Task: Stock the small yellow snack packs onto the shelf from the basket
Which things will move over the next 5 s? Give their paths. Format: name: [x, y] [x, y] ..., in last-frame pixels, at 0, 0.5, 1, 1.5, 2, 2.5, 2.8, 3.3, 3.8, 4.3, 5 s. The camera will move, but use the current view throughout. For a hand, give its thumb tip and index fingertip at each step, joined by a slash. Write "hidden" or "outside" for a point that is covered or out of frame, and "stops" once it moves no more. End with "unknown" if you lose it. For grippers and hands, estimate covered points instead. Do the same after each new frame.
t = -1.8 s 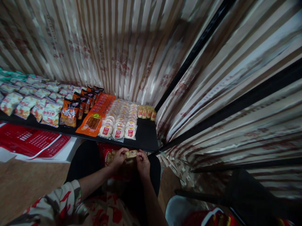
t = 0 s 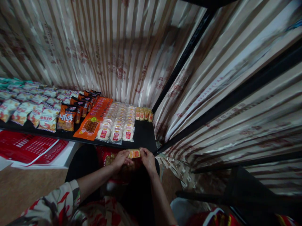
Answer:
small yellow snack pack with red label: [134, 154] [136, 152] [140, 147] [144, 141] [145, 136] [146, 127] [147, 123] [148, 119] stops
left hand: [132, 149]/[132, 154] [137, 143]/[135, 148] [142, 139]/[141, 142] [146, 131]/[145, 135] [147, 127]/[146, 129] [145, 124]/[145, 125] [146, 124]/[147, 123] [146, 123]/[148, 123] [146, 122]/[148, 121] [146, 122]/[148, 119] [146, 122]/[148, 123]
right hand: [141, 149]/[139, 150] [143, 152]/[141, 150] [145, 149]/[142, 146] [143, 141]/[145, 138] [145, 135]/[145, 133] [147, 129]/[148, 127] [148, 127]/[149, 124] [148, 123]/[148, 122] stops

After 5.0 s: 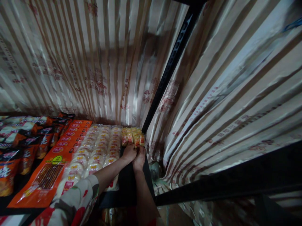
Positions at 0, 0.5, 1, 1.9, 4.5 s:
left hand: [135, 150]/[137, 150] [135, 151]/[137, 150] [135, 160]/[136, 160] [127, 193]/[128, 190] [110, 209]/[114, 203]
right hand: [138, 151]/[137, 146] [138, 153]/[136, 148] [136, 162]/[134, 158] [129, 194]/[127, 187] unknown

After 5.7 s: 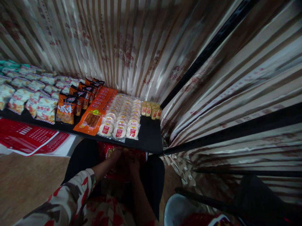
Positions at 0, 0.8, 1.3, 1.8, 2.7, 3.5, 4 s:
small yellow snack pack with red label: hidden [129, 153] [131, 156] [134, 159] [142, 153] [146, 143] [150, 133]
left hand: [124, 151]/[125, 152] [126, 152]/[127, 151] [130, 152]/[129, 152] [133, 154]/[131, 154] [139, 151]/[140, 151] [142, 143]/[144, 141] unknown

